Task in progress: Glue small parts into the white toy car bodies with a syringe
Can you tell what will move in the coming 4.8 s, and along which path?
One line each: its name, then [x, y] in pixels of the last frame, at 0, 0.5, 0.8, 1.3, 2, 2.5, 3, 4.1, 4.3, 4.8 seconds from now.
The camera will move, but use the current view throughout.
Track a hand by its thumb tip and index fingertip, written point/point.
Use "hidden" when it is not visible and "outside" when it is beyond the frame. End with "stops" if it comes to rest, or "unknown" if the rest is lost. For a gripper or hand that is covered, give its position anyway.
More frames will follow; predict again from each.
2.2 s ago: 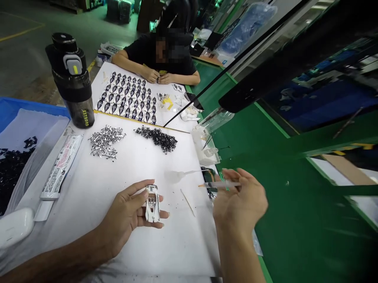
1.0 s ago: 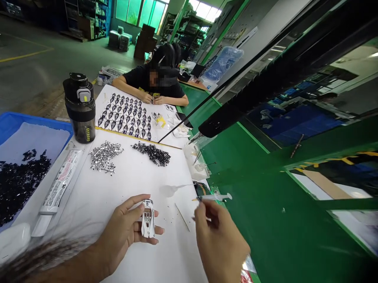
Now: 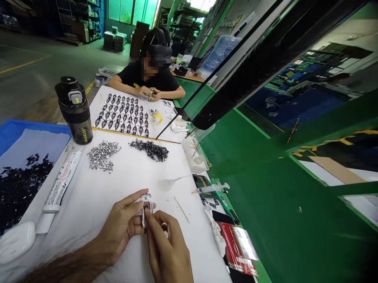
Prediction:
white toy car body: [146, 209] [155, 212] [160, 211] [165, 216] [162, 212] [162, 213] [159, 210] [161, 214] [160, 213] [158, 217]
left hand: [144, 200]/[148, 189] [153, 202]/[147, 194] [158, 215]/[157, 205] [158, 223]/[160, 223] [153, 220]/[157, 219] [153, 221]/[157, 222] [154, 212]/[153, 218] [154, 220]/[155, 221] [151, 221]/[153, 220] [143, 219]/[151, 216]
right hand: [154, 229]/[145, 210] [168, 228]/[164, 210] [162, 213]/[168, 209] [171, 217]/[174, 200] [171, 215]/[170, 195] [173, 215]/[171, 213] [167, 211]/[166, 210] [171, 216]/[168, 213] [169, 215]/[167, 213] [163, 218]/[163, 213]

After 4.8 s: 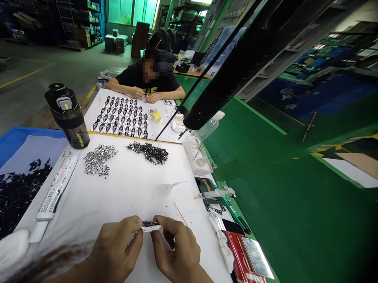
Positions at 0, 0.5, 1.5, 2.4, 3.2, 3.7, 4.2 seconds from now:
white toy car body: [151, 226] [144, 230] [143, 228] [147, 236] [149, 237] stops
left hand: [135, 228]/[142, 225] [133, 228]/[138, 238] [134, 225]/[135, 235] unknown
right hand: [157, 227]/[157, 222] [154, 230]/[153, 220] [151, 229]/[152, 221] [156, 234]/[158, 222] [155, 243]/[158, 227] [156, 242]/[158, 228] [160, 239]/[161, 228]

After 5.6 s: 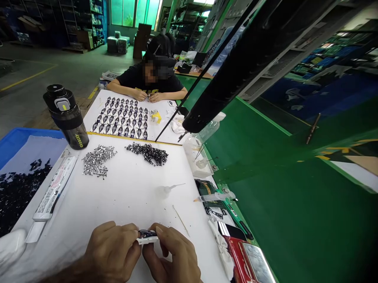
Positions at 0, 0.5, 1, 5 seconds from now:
white toy car body: [147, 237] [148, 237] [145, 234] [150, 248]

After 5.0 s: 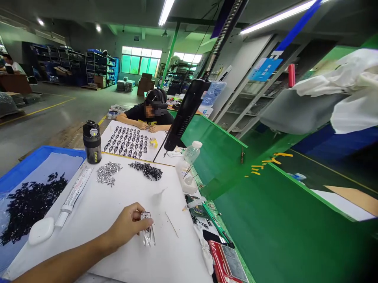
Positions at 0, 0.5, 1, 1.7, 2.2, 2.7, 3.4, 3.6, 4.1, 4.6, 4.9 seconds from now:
white toy car body: [147, 230] [137, 232] [138, 231] [140, 227] [140, 228] [139, 227] [132, 202] [132, 204] [131, 204] [134, 205] [133, 211]
small silver part: hidden hidden hidden [114, 178] [117, 177] [116, 176] [138, 199] stops
left hand: [155, 218]/[147, 220] [149, 223]/[147, 221] [144, 225]/[147, 221] [149, 218]/[146, 212] [148, 218]/[145, 214] [148, 216]/[145, 211] [141, 197]/[142, 208] [138, 195]/[140, 204] [140, 197]/[140, 204] [134, 194]/[137, 193] [138, 197]/[136, 195]

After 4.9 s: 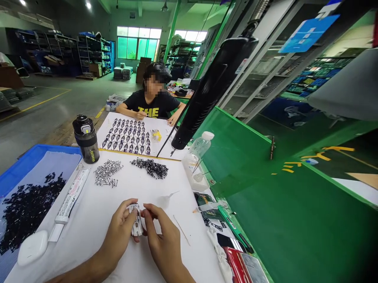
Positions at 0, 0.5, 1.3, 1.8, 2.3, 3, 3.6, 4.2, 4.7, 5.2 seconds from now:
left hand: [141, 206]/[139, 199] [141, 205]/[141, 204] [143, 206]/[143, 218] [142, 206]/[142, 219] [141, 205]/[137, 224] [143, 208]/[143, 220] [144, 208]/[143, 218] [145, 209]/[146, 217] [143, 211]/[148, 216] [143, 212]/[143, 208]
right hand: [147, 214]/[143, 206] [146, 214]/[143, 212] [143, 210]/[140, 214] [143, 209]/[139, 215] [141, 210]/[139, 218] [142, 211]/[139, 213] stops

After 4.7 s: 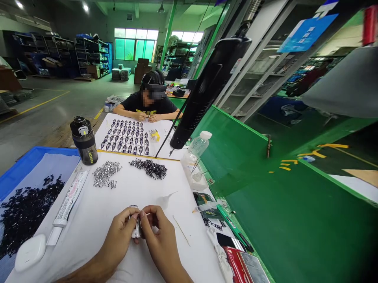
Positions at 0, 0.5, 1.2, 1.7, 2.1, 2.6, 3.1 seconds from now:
white toy car body: [136, 222] [137, 229] [138, 236] [139, 231] [139, 227] stops
white needle-nozzle glue bottle: [163, 200] [163, 200] [163, 200] [175, 213] [182, 240] [173, 235] [174, 235]
left hand: [142, 212]/[147, 217] [142, 213]/[142, 209] [139, 213]/[142, 220] [147, 217]/[144, 218] [153, 226]/[144, 217] [151, 222]/[143, 216] [150, 222]/[143, 216]
right hand: [142, 210]/[141, 216] [142, 214]/[140, 215] [156, 217]/[161, 218] [178, 202]/[171, 203] [172, 226]/[179, 251] [168, 217]/[165, 236] [168, 218]/[167, 235]

